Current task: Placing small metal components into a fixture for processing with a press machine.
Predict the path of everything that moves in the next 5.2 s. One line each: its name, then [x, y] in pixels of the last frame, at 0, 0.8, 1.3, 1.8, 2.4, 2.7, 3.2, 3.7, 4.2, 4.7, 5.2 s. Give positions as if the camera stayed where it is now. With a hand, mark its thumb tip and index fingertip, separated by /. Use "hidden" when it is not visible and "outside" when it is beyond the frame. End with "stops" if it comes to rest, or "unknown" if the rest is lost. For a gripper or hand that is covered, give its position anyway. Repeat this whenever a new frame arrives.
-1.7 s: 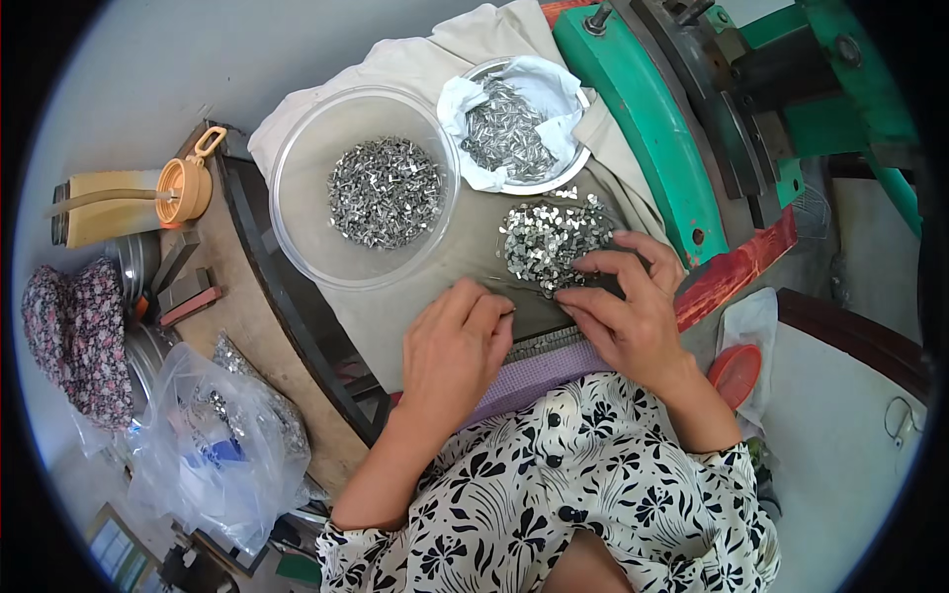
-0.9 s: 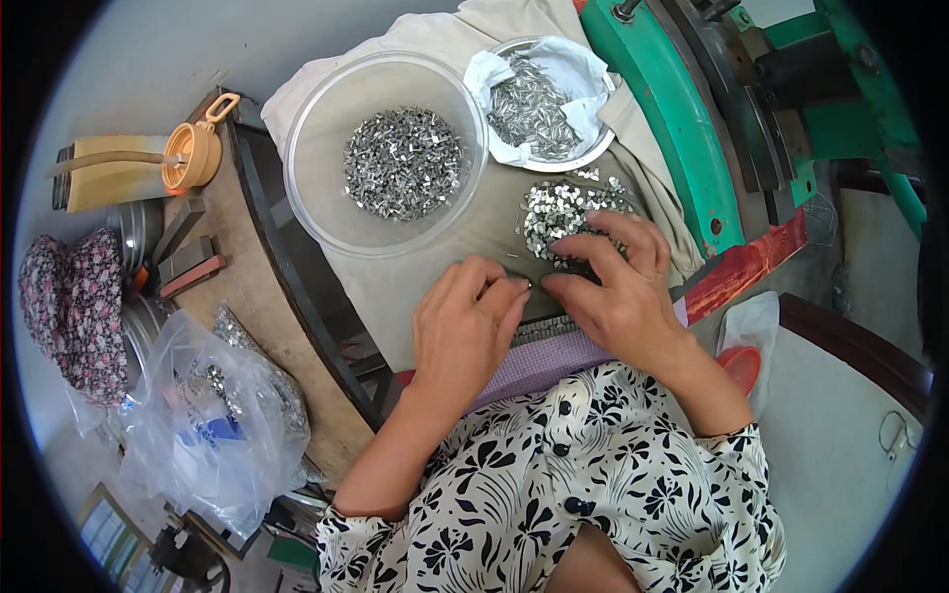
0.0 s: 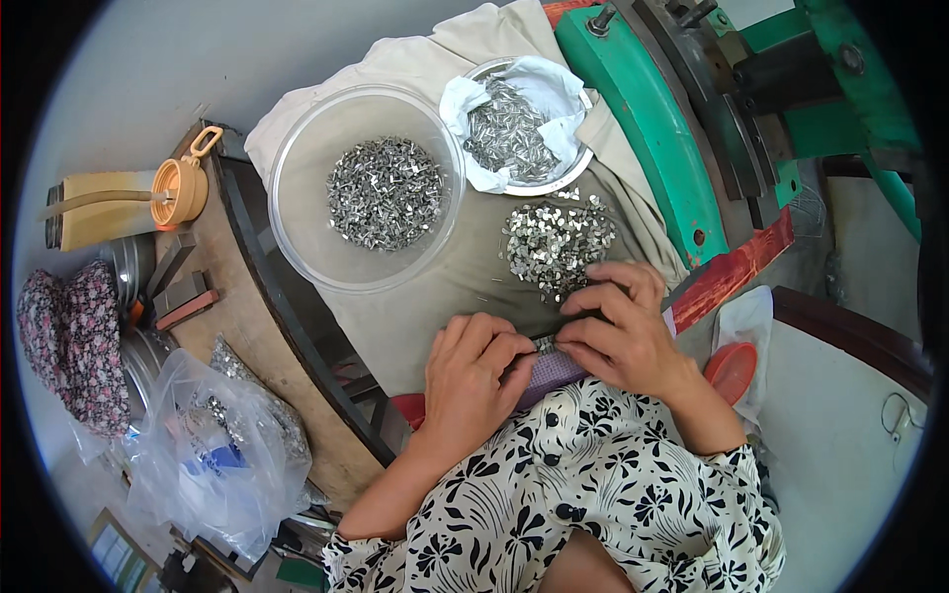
left hand: [521, 362]/[520, 350] [510, 371]/[499, 354] [509, 375]/[496, 353] [511, 370]/[501, 352] [530, 362]/[526, 343] [536, 357]/[532, 345] [536, 360]/[530, 345] [528, 369]/[521, 344] [518, 370]/[518, 359] [523, 368]/[520, 354] [542, 363]/[540, 347]
right hand: [567, 348]/[571, 339] [554, 314]/[551, 302] [540, 332]/[541, 322] [582, 326]/[582, 315] [572, 311]/[560, 305] [572, 310]/[569, 305] [586, 335]/[584, 326] [576, 310]/[579, 302] [576, 313]/[581, 306] [567, 316]/[564, 306] [549, 299]/[546, 292]

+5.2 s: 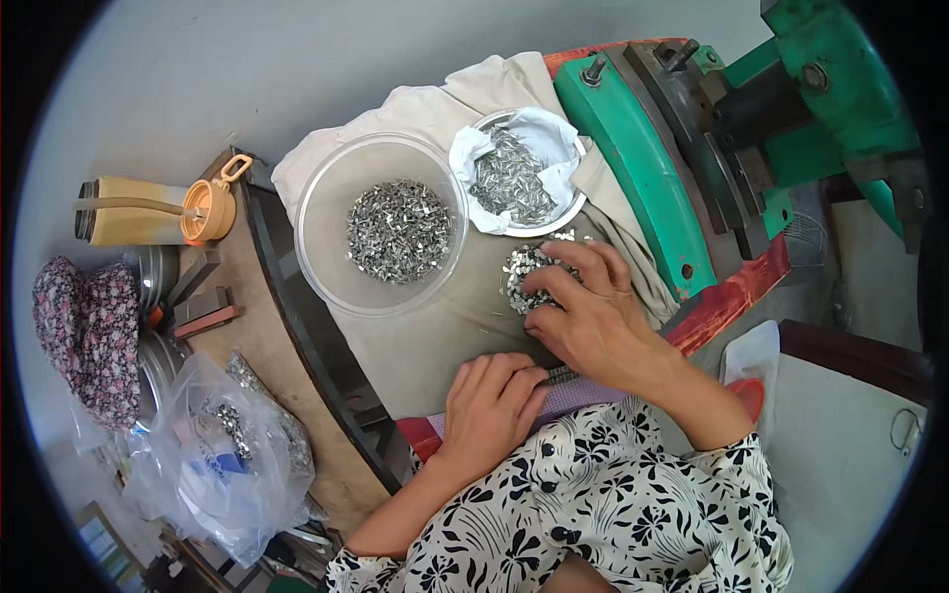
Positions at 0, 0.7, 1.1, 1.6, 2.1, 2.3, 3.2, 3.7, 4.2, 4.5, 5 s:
right hand: [546, 333]/[542, 326] [545, 341]/[549, 333] [556, 349]/[561, 342] [579, 386]/[580, 378] unknown

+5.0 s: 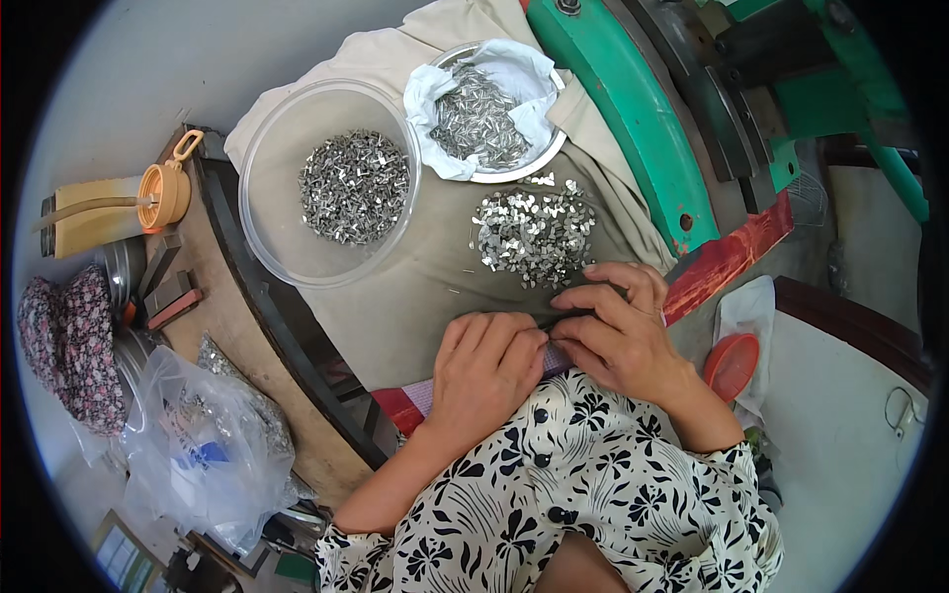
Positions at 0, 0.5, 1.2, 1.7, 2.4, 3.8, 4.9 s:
dark slotted metal fixture bar: [547, 329] [556, 327] [539, 335] [524, 339] [507, 334] [499, 329] [499, 329]
left hand: [532, 353]/[536, 338] [545, 344]/[542, 333] [523, 360]/[516, 342] [508, 360]/[510, 347] [471, 362]/[465, 339] [469, 310]/[468, 296] [459, 274]/[450, 266]
right hand: [567, 345]/[562, 336] [566, 311]/[571, 301] [571, 347]/[567, 335] [560, 347]/[550, 340] [565, 333]/[562, 312] outside/[688, 590] [486, 273]/[495, 258]

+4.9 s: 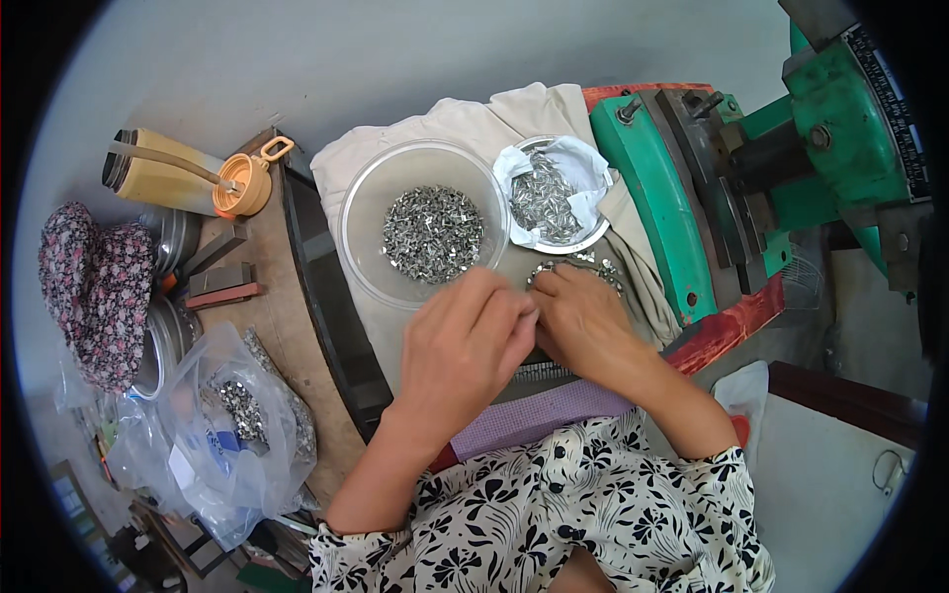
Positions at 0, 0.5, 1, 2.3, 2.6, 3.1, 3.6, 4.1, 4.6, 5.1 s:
left hand: [517, 318]/[516, 309] [515, 333]/[517, 317] [512, 390]/[511, 381] [502, 395]/[497, 367] [499, 397]/[493, 370] [494, 394]/[488, 367] [494, 399]/[494, 376] stops
right hand: [525, 326]/[535, 314] [531, 326]/[530, 313] [585, 232]/[589, 223] [586, 334]/[582, 321] [585, 232]/[584, 220] [546, 227]/[552, 224] [557, 226]/[555, 217] [552, 216]/[550, 203] [547, 206]/[546, 196] [547, 207]/[550, 197]

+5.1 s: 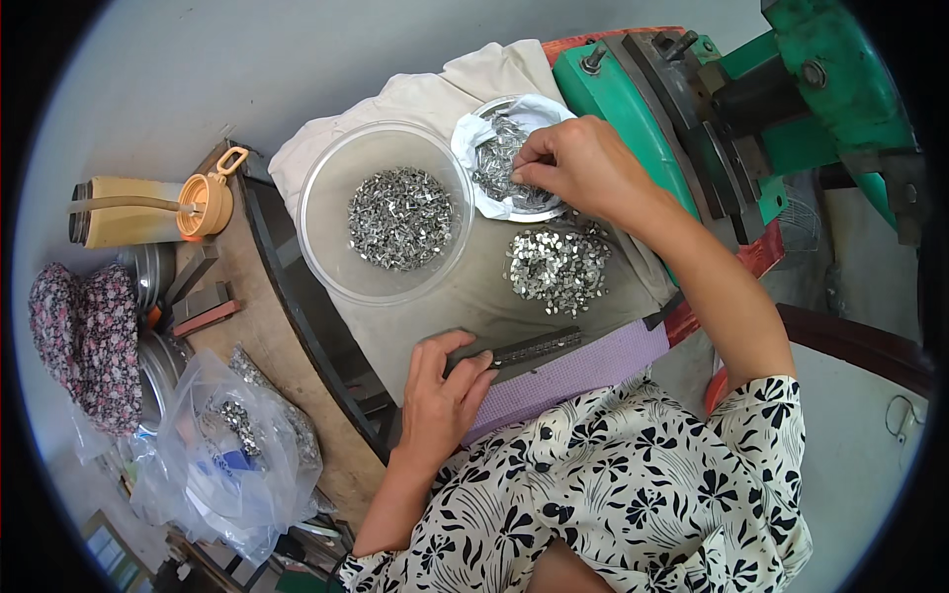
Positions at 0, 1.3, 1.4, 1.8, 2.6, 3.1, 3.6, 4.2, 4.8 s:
small bunch of thin metal pins: [515, 175] [498, 189] [500, 189] [497, 194] [493, 193] [500, 187] [520, 164] [534, 139] [533, 135]
left hand: [487, 374]/[485, 356] [520, 378]/[520, 368] [517, 371]/[516, 362] [520, 361]/[520, 347] [518, 364]/[515, 348] [507, 341]/[505, 330] [524, 184]/[511, 156] [520, 148]/[519, 137] [520, 142]/[519, 142]
right hand: [521, 173]/[523, 161] [516, 188]/[509, 178] [516, 189]/[510, 178] [517, 190]/[511, 182] [515, 190]/[511, 181] [515, 189]/[512, 180] [524, 163]/[516, 166] [534, 130]/[519, 140] [541, 133]/[522, 146]

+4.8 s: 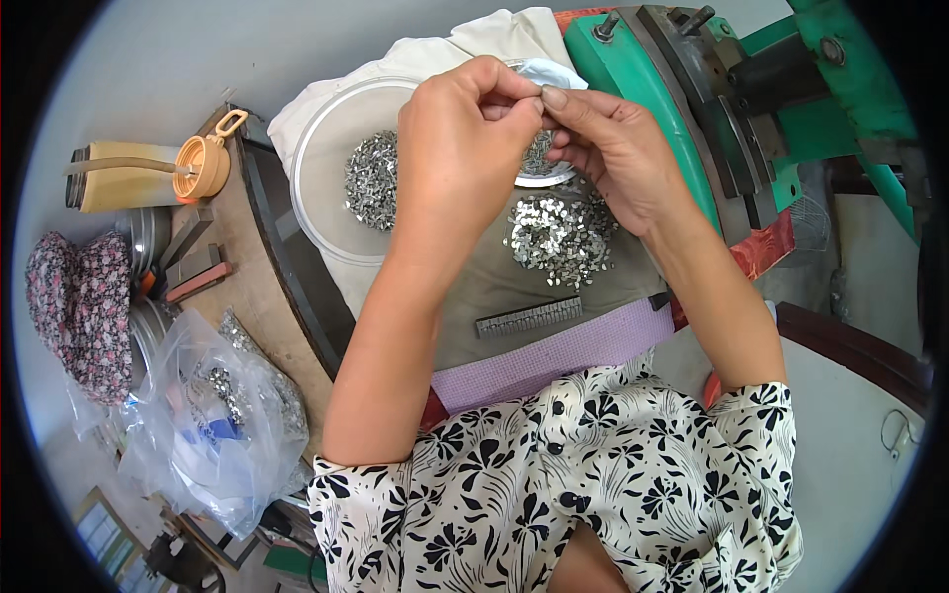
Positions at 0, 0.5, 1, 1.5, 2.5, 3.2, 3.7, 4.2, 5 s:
dark slotted metal fixture bar: [528, 317] [528, 317] [513, 323] [516, 332] [522, 331] [515, 324] [500, 329] stops
small bunch of thin metal pins: [540, 96] [536, 115] [506, 285] [506, 284] [513, 287] [504, 295] [471, 322] stops
left hand: [526, 102]/[525, 103] [525, 133]/[517, 123] [471, 341]/[466, 316] [483, 356]/[479, 330] [471, 353]/[469, 333] [473, 352]/[469, 324] stops
right hand: [548, 94]/[528, 108] [541, 105]/[531, 118] [520, 282]/[524, 270] [518, 293]/[520, 280] [524, 289]/[521, 277] [516, 302]/[513, 288] [483, 324]/[488, 312] stops

